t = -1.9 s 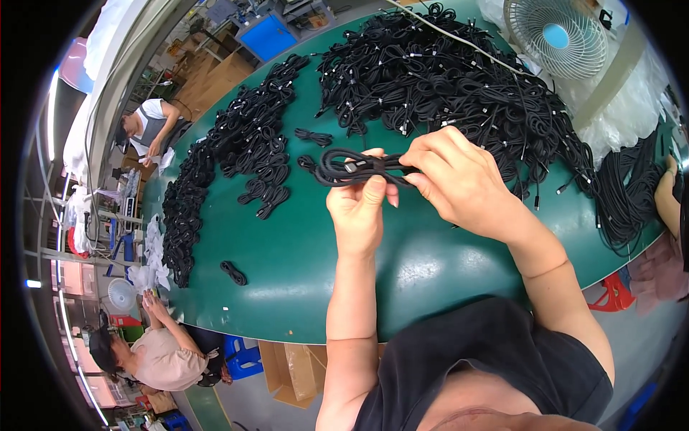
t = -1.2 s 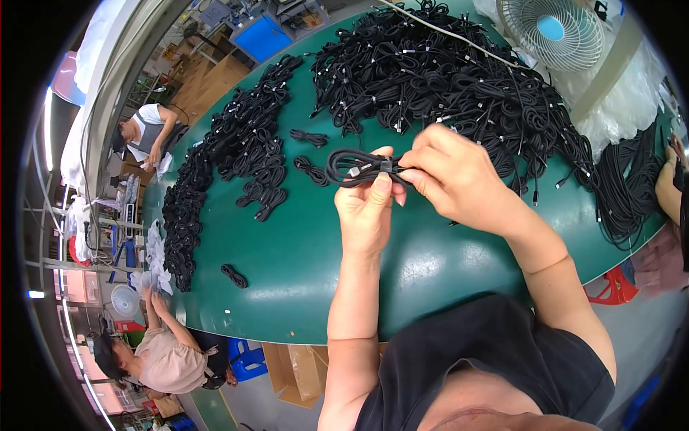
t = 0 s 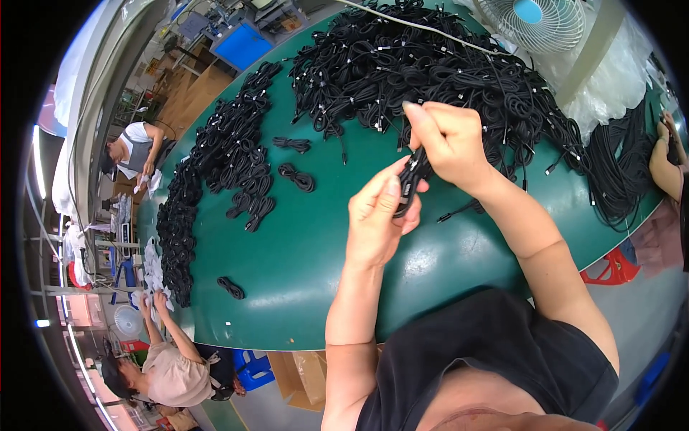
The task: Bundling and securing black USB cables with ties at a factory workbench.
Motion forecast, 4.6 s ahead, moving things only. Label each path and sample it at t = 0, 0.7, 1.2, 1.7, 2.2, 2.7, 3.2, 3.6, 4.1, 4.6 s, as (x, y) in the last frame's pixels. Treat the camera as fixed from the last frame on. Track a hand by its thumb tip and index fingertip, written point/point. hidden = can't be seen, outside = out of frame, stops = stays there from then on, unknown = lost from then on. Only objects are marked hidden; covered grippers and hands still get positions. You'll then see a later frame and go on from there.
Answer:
coiled black USB cable: (415, 170) (405, 156) (395, 173) (398, 172) (427, 166) (419, 168) (369, 165) (375, 166) (351, 172) (365, 161)
left hand: (390, 178)/(408, 156) (391, 170)/(403, 159) (363, 164)/(387, 177) (367, 162)/(404, 175) (412, 174)/(432, 178) (426, 179)/(433, 179) (384, 176)/(389, 169) (385, 177)/(381, 171) (352, 188)/(373, 190) (381, 171)/(356, 158)
right hand: (405, 114)/(416, 140) (399, 101)/(393, 126) (392, 110)/(375, 123) (403, 113)/(386, 111) (424, 86)/(400, 96) (387, 118)/(376, 108) (389, 172)/(390, 160) (394, 171)/(392, 168) (394, 155)/(389, 155) (384, 172)/(383, 170)

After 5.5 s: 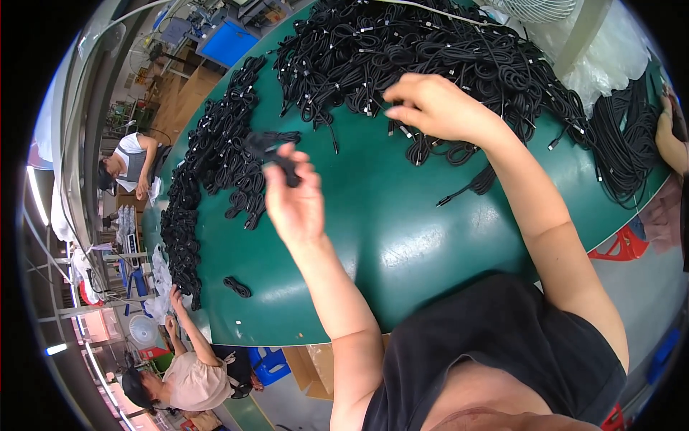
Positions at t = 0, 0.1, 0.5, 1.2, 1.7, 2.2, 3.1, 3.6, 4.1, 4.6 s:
coiled black USB cable: (277, 161) (248, 175) hidden hidden hidden hidden hidden hidden hidden hidden
coiled black USB cable: hidden (409, 120) (379, 127) (358, 115) (315, 159) (332, 155) (338, 149) (355, 148) (393, 163) (403, 150)
left hand: (267, 171)/(286, 151) (238, 184)/(259, 162) (315, 160)/(317, 144) (290, 168)/(292, 155) (309, 167)/(319, 140) (344, 161)/(342, 144) (341, 155)/(351, 135) (355, 153)/(372, 135) (369, 163)/(406, 157) (387, 168)/(396, 142)
right hand: (396, 117)/(389, 98) (423, 137)/(415, 134) (381, 140)/(364, 116) (390, 86)/(380, 73) (369, 134)/(368, 114) (376, 160)/(379, 153) (382, 159)/(389, 154) (374, 166)/(377, 155) (373, 133)/(375, 109) (384, 108)/(408, 114)

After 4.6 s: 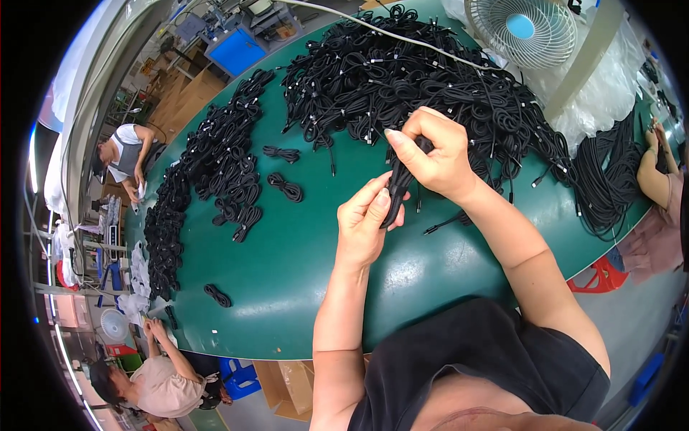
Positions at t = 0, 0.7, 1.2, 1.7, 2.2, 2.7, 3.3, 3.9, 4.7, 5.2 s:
coiled black USB cable: (402, 178) (383, 195) (345, 179) (350, 173) (348, 179) (375, 178) (406, 178) (413, 159) (376, 184) (386, 224)
left hand: (385, 193)/(394, 170) (387, 202)/(379, 163) (347, 181)/(353, 167) (351, 178)/(360, 162) (324, 174)/(353, 155) (340, 181)/(371, 178) (396, 186)/(414, 195) (404, 190)/(401, 169) (371, 198)/(375, 186) (387, 250)/(390, 238)
right hand: (390, 137)/(410, 145) (372, 137)/(371, 179) (370, 191)/(372, 185) (372, 188)/(376, 181) (368, 190)/(368, 158) (365, 164)/(366, 144) (406, 99)/(381, 124) (427, 80)/(403, 103) (358, 146)/(351, 150) (393, 148)/(367, 171)

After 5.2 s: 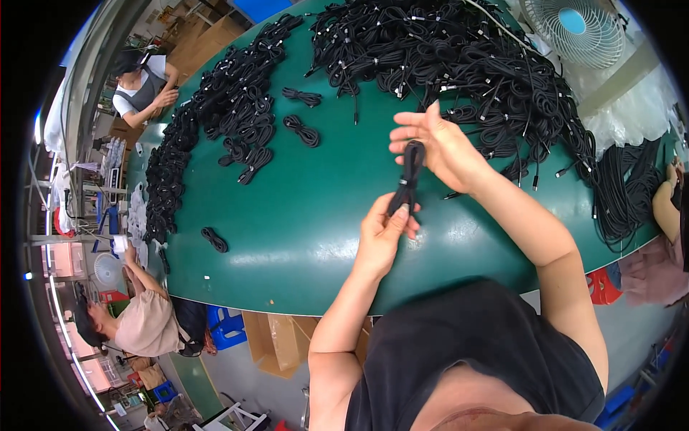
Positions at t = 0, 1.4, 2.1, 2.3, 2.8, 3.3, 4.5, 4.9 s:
coiled black USB cable: (408, 181) (401, 189) (391, 191) (401, 191) (399, 196) (394, 216) (409, 209) (428, 216)
left hand: (405, 208)/(409, 196) (366, 216)/(372, 179) (408, 210)/(401, 182) (408, 211)/(399, 185) (406, 211)/(406, 195) (396, 242)/(411, 243) (414, 223)/(431, 214) (433, 227)/(444, 224)
right hand: (431, 103)/(398, 123) (424, 159)/(424, 180) (411, 210)/(415, 199) (416, 206)/(411, 194) (416, 211)/(412, 200) (413, 195)/(402, 192) (399, 171)/(387, 158) (401, 148)/(395, 177)

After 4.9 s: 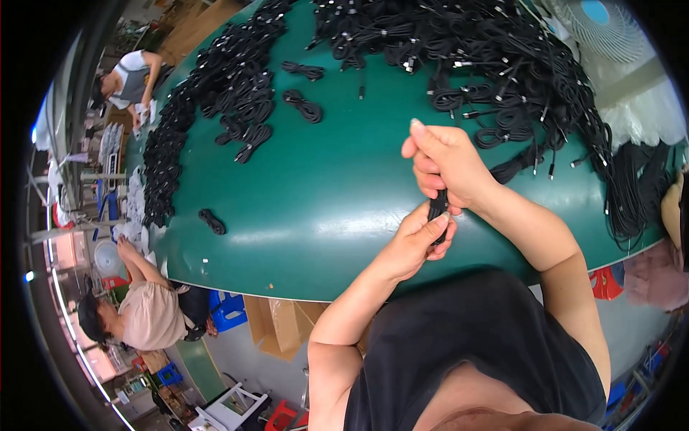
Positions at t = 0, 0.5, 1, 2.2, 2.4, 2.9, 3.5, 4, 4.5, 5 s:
coiled black USB cable: hidden hidden (339, 48) (406, 183) (393, 183) (394, 179) (387, 171) (405, 169) (424, 193) (406, 194)
left hand: (443, 212)/(455, 209) (276, 120)/(276, 114) (344, 49)/(328, 44) (399, 192)/(404, 172) (384, 191)/(389, 173) (397, 195)/(389, 176) (388, 187)/(380, 175) (406, 187)/(398, 177) (392, 182)/(423, 175) (405, 195)/(394, 184)
right hand: (410, 125)/(403, 157) (406, 129)/(407, 119) (403, 139)/(401, 130) (415, 191)/(395, 132) (428, 206)/(420, 163) (418, 205)/(428, 201) (428, 201)/(442, 200) (422, 198)/(438, 195) (425, 158)/(432, 144) (439, 190)/(444, 155)

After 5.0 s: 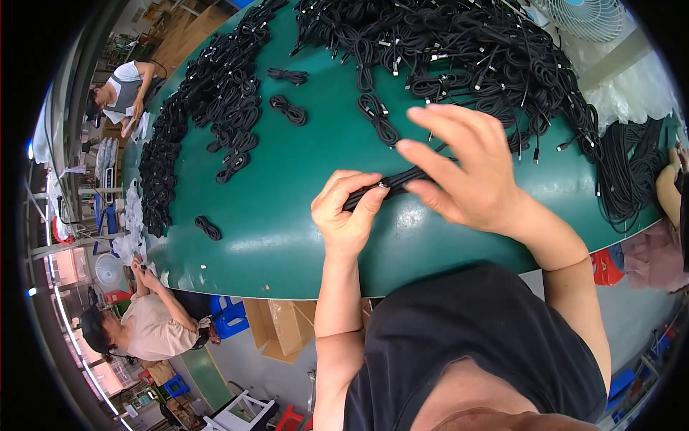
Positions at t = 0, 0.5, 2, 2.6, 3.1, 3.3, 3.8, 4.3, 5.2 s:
coiled black USB cable: (385, 185) (362, 178) (393, 189) (415, 187) (371, 165) (250, 132) hidden hidden hidden
large heap of black USB cables: (450, 43) (450, 43) (450, 43) (450, 43) (450, 43) (450, 25) (445, 37) (434, 65) (435, 72)
left hand: (387, 187)/(375, 177) (357, 185)/(369, 161) (397, 203)/(406, 178) (397, 197)/(417, 184) (374, 182)/(378, 170) (255, 138)/(251, 124) (289, 158)/(284, 147) (351, 161)/(352, 148) (377, 192)/(373, 171)
right hand: (416, 179)/(417, 143) (414, 207)/(405, 174) (413, 211)/(417, 198) (404, 161)/(396, 159) (367, 129)/(364, 105) outside (459, 4)/outside (436, 47)/(438, 28) (403, 60)/(412, 24)

